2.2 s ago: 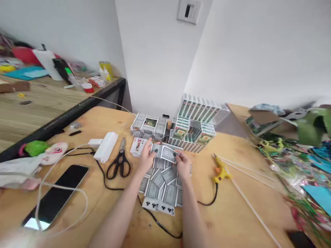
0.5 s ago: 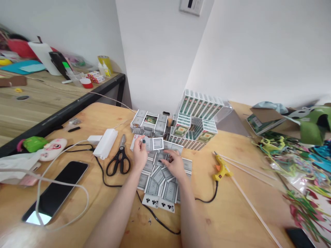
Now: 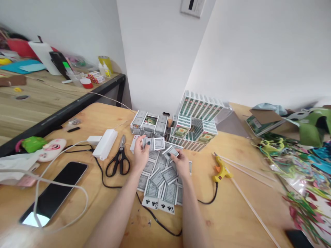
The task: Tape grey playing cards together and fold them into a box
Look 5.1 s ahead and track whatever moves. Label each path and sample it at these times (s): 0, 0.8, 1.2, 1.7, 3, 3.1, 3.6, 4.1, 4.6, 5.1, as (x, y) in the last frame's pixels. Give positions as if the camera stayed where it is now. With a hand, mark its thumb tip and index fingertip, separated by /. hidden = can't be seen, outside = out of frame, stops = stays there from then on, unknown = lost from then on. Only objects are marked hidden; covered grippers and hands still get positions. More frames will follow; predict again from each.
short folded grey card strip: (155, 144) (156, 145) (156, 145) (162, 149) (163, 151) (163, 151) (163, 152) stops
left hand: (149, 144)/(145, 136) (151, 145)/(148, 137) (151, 144)/(148, 138) (154, 148)/(154, 138) (154, 148)/(155, 138) (154, 148)/(155, 138) (154, 148)/(155, 138) (154, 149)/(155, 138) (154, 149)/(156, 139) (155, 149)/(157, 141)

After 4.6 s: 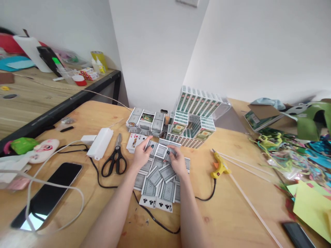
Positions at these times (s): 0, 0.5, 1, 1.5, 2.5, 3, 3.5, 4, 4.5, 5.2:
left hand: (151, 147)/(153, 137) (152, 147)/(154, 139) (154, 148)/(155, 142) (155, 149)/(156, 144) (158, 152)/(159, 147) (159, 151)/(161, 149) (161, 152)/(163, 150) (159, 148)/(160, 142) (160, 150)/(159, 149) (160, 151)/(158, 149)
right hand: (169, 153)/(167, 147) (169, 153)/(169, 147) (169, 153)/(170, 149) (169, 152)/(170, 149) (168, 153)/(169, 151) (167, 154)/(169, 152) (168, 153)/(169, 151) (173, 148)/(174, 145) stops

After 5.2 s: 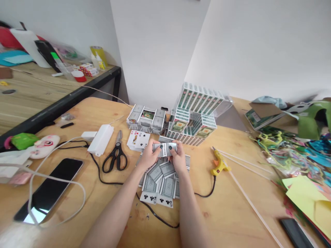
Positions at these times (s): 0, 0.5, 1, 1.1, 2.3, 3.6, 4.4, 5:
short folded grey card strip: (165, 149) (165, 149) (164, 150) (164, 150) (184, 145) (185, 189) (183, 182) (180, 179)
loose grey card piece: (167, 169) (167, 169) (167, 169) (167, 169) (169, 168) (158, 182) (139, 137) (142, 133)
loose grey card piece: (155, 173) (155, 173) (155, 173) (155, 173) (155, 173) (155, 173) (155, 173) (146, 180)
left hand: (161, 148)/(159, 146) (160, 148)/(159, 145) (160, 150)/(159, 146) (161, 150)/(159, 146) (173, 178)/(172, 163) (161, 188)/(166, 183) (142, 141)/(143, 138) (144, 193)/(151, 172)
right hand: (170, 147)/(173, 144) (170, 147)/(172, 144) (168, 149)/(171, 144) (168, 149)/(170, 143) (188, 148)/(190, 151) (192, 187)/(193, 192) (190, 181)/(188, 181) (186, 177)/(189, 186)

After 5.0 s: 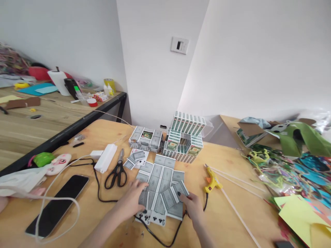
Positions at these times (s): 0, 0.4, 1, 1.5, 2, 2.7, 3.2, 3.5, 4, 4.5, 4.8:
short folded grey card strip: (174, 195) (181, 193) (180, 195) (187, 176) (188, 173) (191, 183) (188, 173) (188, 175) (190, 177) (187, 176) (190, 173)
large sheet of taped grey cards: (159, 186) (159, 186) (159, 186) (169, 183) (158, 180) stops
loose grey card piece: (143, 196) (140, 165) (140, 155) (134, 159) stops
left hand: (141, 209)/(148, 188) (138, 165)/(140, 160) (143, 148)/(141, 145) (159, 164)/(161, 161) (140, 170)/(141, 168) (137, 165)/(138, 172) (135, 166)/(137, 173) (135, 168)/(136, 175) (135, 169)/(136, 176) (133, 168)/(134, 173) (134, 170)/(135, 169)
right hand: (180, 193)/(183, 202) (187, 192)/(191, 200) (186, 194)/(190, 201) (193, 173)/(195, 177) (192, 168)/(192, 165) (195, 175)/(195, 174) (193, 177)/(197, 176) (193, 179)/(198, 177) (193, 181)/(196, 183) stops

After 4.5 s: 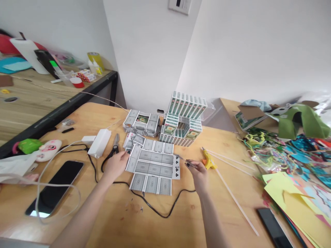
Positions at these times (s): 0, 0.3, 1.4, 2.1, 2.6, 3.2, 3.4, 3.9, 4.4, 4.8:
short folded grey card strip: (184, 160) (187, 157) (185, 168) (186, 167) (185, 166) (186, 167) (186, 168) stops
left hand: (128, 154)/(130, 158) (129, 155)/(131, 154) (170, 178)/(175, 165) (170, 178)/(174, 167) (171, 178)/(174, 167) (172, 179)/(175, 168) (172, 182)/(175, 169) (174, 179)/(174, 164) (173, 179)/(174, 165) (175, 178)/(176, 166)
right hand: (189, 165)/(192, 165) (191, 165)/(191, 163) (189, 168)/(186, 166) (188, 167)/(191, 171) (186, 163)/(187, 164) (185, 163)/(187, 163) (185, 163)/(186, 164) (182, 167)/(184, 165) (181, 170)/(183, 164) (185, 165)/(188, 162)

